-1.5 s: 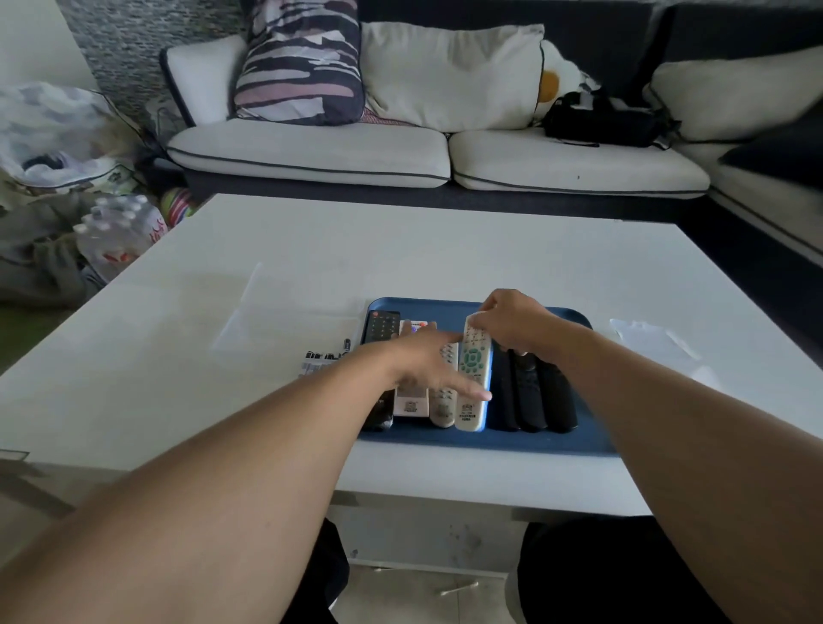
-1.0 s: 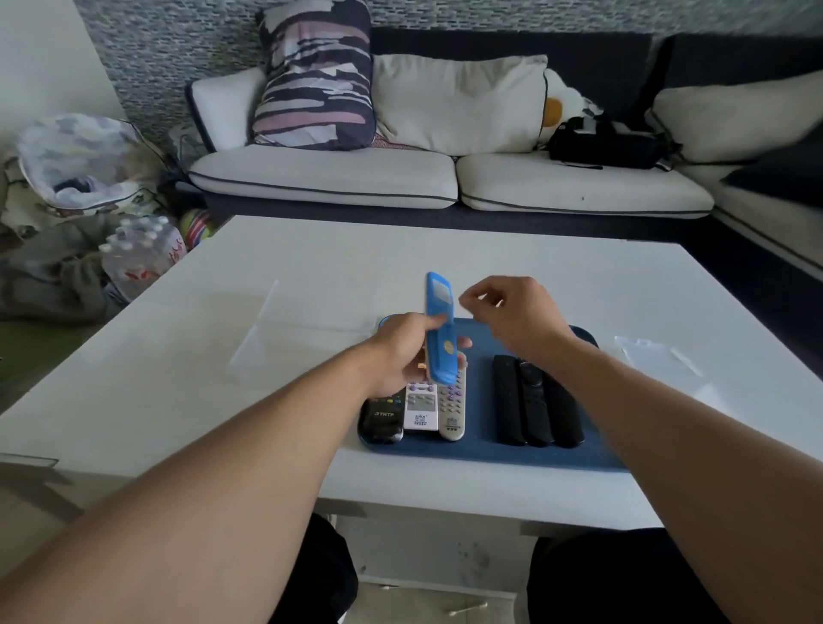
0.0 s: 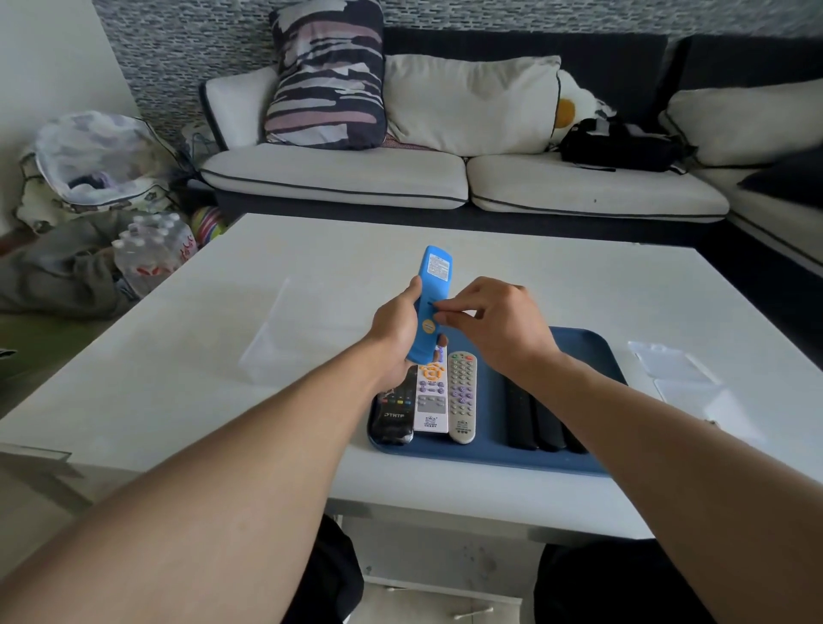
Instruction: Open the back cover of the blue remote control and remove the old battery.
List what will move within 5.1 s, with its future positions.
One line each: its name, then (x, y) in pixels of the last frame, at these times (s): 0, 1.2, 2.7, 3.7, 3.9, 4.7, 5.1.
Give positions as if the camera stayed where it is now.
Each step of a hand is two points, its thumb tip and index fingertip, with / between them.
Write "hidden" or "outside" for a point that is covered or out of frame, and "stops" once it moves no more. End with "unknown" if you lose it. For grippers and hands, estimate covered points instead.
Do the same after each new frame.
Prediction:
blue-backed remote control: (431, 304) (415, 324) (444, 305) (448, 319) (451, 314) (460, 323) (459, 324)
blue battery cover: (428, 327) (434, 465) (459, 474) stops
old black batteries: hidden (419, 335) (443, 332) (445, 350) (449, 345) hidden hidden
left hand: (417, 280)/(448, 302) (406, 296)/(428, 319) (433, 298)/(453, 314) (445, 309)/(462, 325) (447, 305)/(466, 318) (453, 320)/(462, 341) (451, 320)/(465, 338)
right hand: (437, 310)/(437, 302) (437, 455)/(440, 443) (447, 335)/(438, 309) (444, 326)/(453, 327) (445, 332)/(457, 321) (448, 356)/(439, 355) (448, 355)/(437, 353)

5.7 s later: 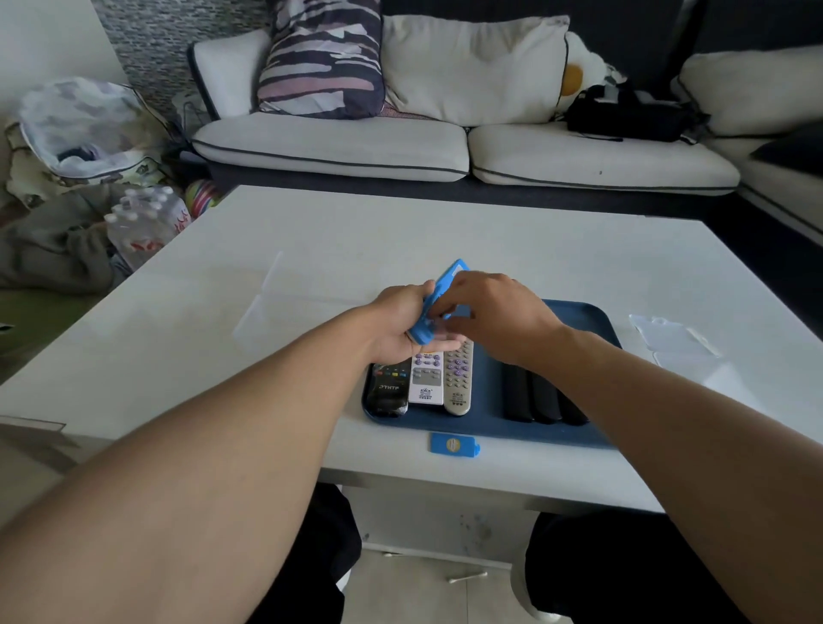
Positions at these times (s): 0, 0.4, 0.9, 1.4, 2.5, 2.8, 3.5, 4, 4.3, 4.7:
blue-backed remote control: (437, 296) (433, 298) (462, 299) (485, 365) (493, 386) stops
old black batteries: hidden (483, 325) hidden hidden (476, 356) (577, 296) (682, 393) (678, 396) (713, 406) hidden
left hand: (432, 286)/(454, 304) (424, 289)/(440, 304) (433, 297)/(443, 305) (446, 330)/(455, 341) (361, 280)/(375, 276) (470, 275)/(486, 277) (558, 303)/(566, 309) (546, 292)/(552, 297) (536, 286)/(546, 293) (337, 278)/(324, 262)
right hand: (437, 322)/(428, 317) (466, 306)/(444, 301) (444, 339)/(465, 320) (483, 414)/(491, 387) (459, 367)/(433, 364) (579, 311)/(560, 301) (678, 383)/(680, 376) (673, 394)/(691, 386) (706, 374)/(701, 368) (512, 298)/(491, 307)

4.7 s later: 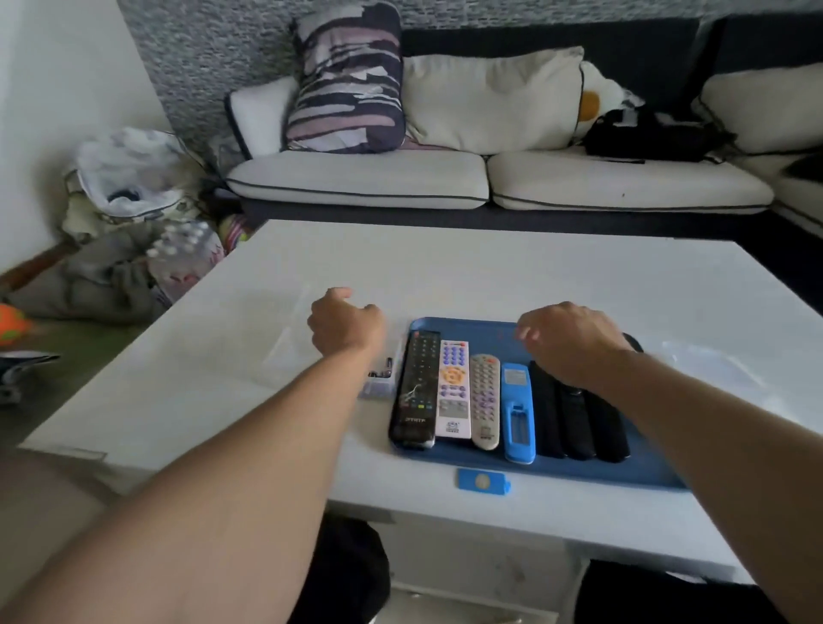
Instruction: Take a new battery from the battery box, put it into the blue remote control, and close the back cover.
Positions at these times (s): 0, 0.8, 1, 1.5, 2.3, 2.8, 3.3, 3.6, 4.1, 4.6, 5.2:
blue-backed remote control: (517, 412) (517, 412) (517, 412) (517, 412) (517, 412) (516, 404) (504, 304) (470, 305) (462, 305) (471, 319) (482, 308)
clear plastic battery box: (321, 350) (356, 317) (356, 315) (346, 347) (331, 342) stops
new black battery: hidden hidden hidden (430, 314) hidden hidden hidden (545, 351) (495, 321) (473, 317) (477, 339)
new black battery: hidden hidden hidden (437, 317) hidden hidden hidden (551, 355) (522, 327) hidden hidden
left hand: (362, 310)/(349, 294) (276, 334)/(285, 311) (276, 328)/(284, 306) (274, 354)/(266, 362) (374, 299)/(379, 287) (448, 301)/(450, 300) (492, 295)/(508, 311) (457, 296)/(473, 308) (452, 298)/(469, 310) (463, 303)/(485, 320) (471, 302)/(496, 317)
right hand: (537, 329)/(515, 337) (372, 352)/(347, 365) (373, 352)/(356, 361) (419, 306)/(404, 301) (517, 463)/(515, 439) (514, 438)/(515, 426) (505, 355)/(508, 337) (504, 333)/(499, 331) (496, 303)/(484, 306) (479, 299)/(490, 301) (475, 319)/(482, 314)

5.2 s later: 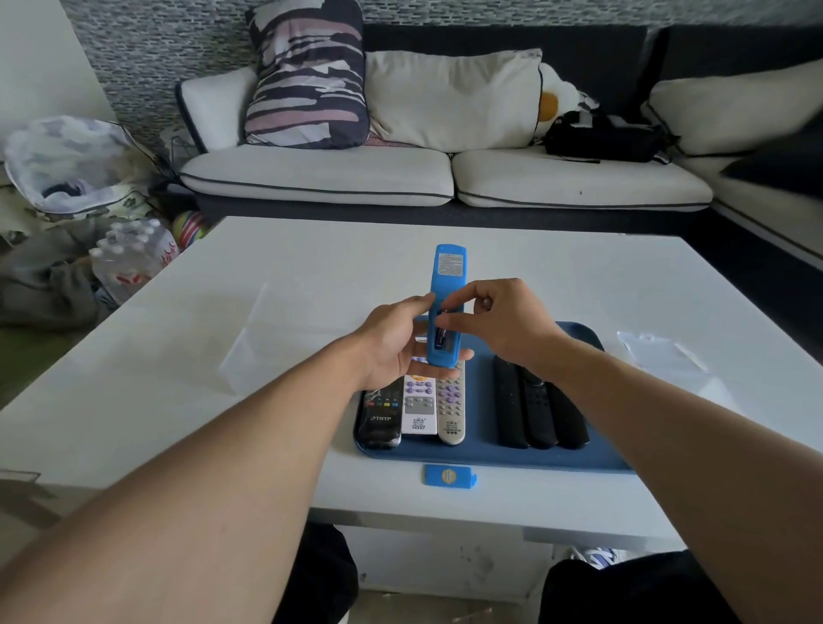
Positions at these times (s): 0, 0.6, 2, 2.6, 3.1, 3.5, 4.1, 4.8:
blue-backed remote control: (446, 304) (433, 302) (412, 296) (405, 294) (396, 292) (390, 285) (379, 279) (403, 301)
new black battery: (441, 335) (432, 329) (426, 324) (421, 324) (415, 319) (409, 311) (403, 311) (409, 322)
new black battery: hidden hidden (438, 311) (433, 315) (426, 315) (418, 309) (412, 309) (417, 327)
left hand: (435, 297)/(460, 312) (434, 304)/(446, 309) (422, 307)/(422, 306) (421, 304)/(416, 300) (413, 306)/(407, 298) (407, 297)/(400, 289) (403, 300)/(393, 288) (423, 333)/(418, 308)
right hand: (439, 315)/(446, 309) (462, 278)/(470, 296) (442, 322)/(457, 312) (435, 322)/(449, 320) (438, 323)/(436, 314) (438, 317)/(428, 307) (416, 325)/(429, 316) (418, 354)/(439, 332)

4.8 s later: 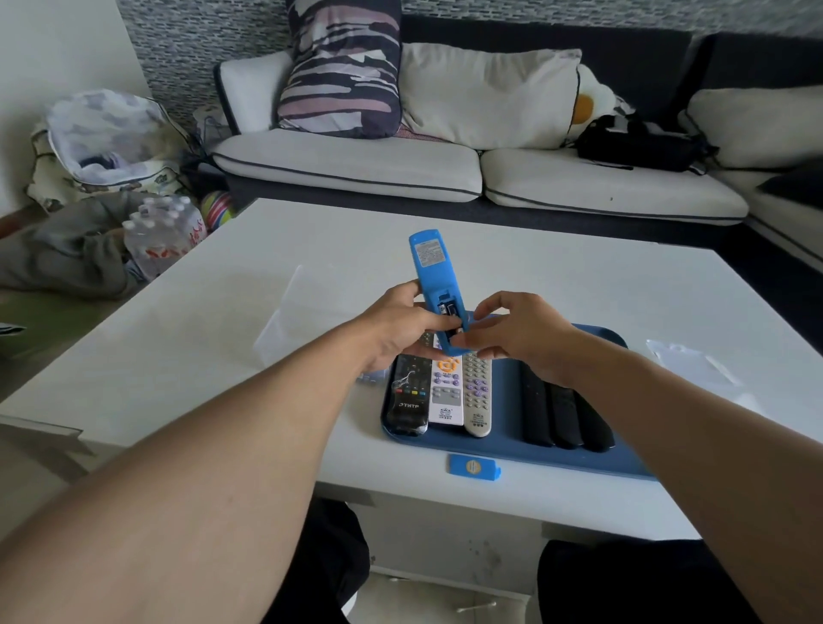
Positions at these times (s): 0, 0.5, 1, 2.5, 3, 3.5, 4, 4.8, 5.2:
blue-backed remote control: (440, 292) (445, 300) (431, 318) (460, 303) (464, 306) (469, 307) (465, 286) (492, 322) (521, 383)
blue battery cover: (473, 467) (473, 467) (474, 468) (480, 319) (467, 328) (465, 333) (458, 314) hidden hidden
new black battery: (445, 313) (445, 320) (428, 346) (452, 330) hidden hidden hidden hidden hidden
new black battery: (454, 318) (454, 324) (436, 347) (460, 330) hidden hidden hidden hidden hidden
left hand: (459, 324)/(455, 300) (458, 332)/(454, 305) (435, 335)/(436, 318) (459, 284)/(473, 310) (464, 284)/(480, 310) (471, 311)/(484, 314) (469, 281)/(472, 296) (472, 309)/(483, 320) (466, 422)/(465, 352)
right hand: (454, 345)/(475, 325) (458, 348)/(472, 329) (471, 474)/(481, 459) (477, 319)/(481, 294) (462, 327)/(473, 305) (466, 330)/(506, 311) (483, 309)/(494, 313) (487, 335)/(489, 340) (522, 381)/(528, 387)

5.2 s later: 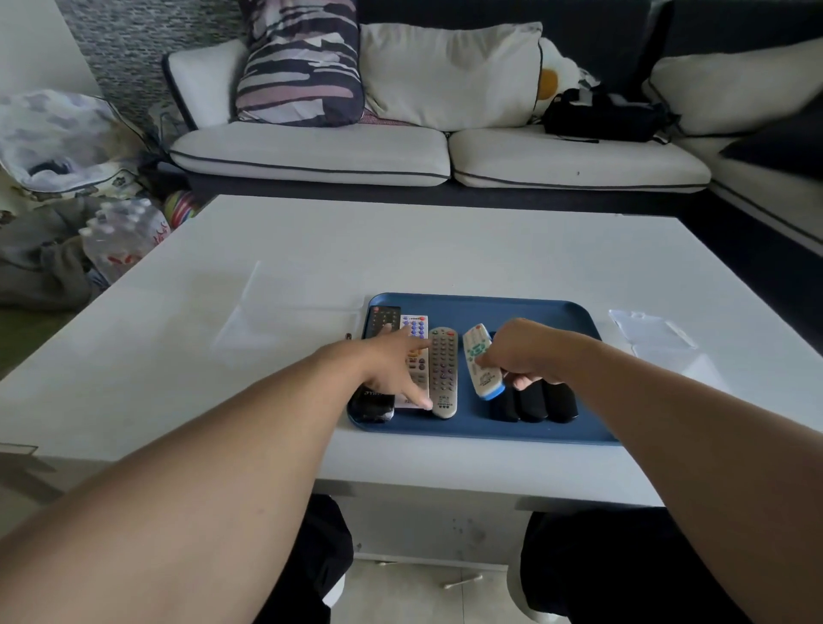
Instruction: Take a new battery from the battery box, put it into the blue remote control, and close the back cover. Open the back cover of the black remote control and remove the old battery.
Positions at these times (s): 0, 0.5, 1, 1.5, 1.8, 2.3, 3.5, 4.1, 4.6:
blue-backed remote control: (482, 362) (473, 376) stops
slim black remote control: (503, 404) (503, 404) (503, 404) (503, 404) (500, 378) (506, 388) (442, 328) (305, 238) (319, 244)
left hand: (432, 405)/(429, 336) (443, 408)/(434, 338) (446, 406)/(432, 337) (463, 393)/(445, 328) (481, 402)/(473, 339) (486, 413)/(472, 344) (478, 351)/(475, 332) (358, 270)/(365, 265) (372, 268)/(365, 263)
right hand: (485, 360)/(493, 365) (478, 379)/(486, 388) (467, 378)/(495, 377) (513, 344)/(510, 349) (502, 346)/(513, 354) (504, 339)/(506, 350) (458, 258)/(462, 271) (365, 286)/(392, 302) (391, 263)/(395, 276)

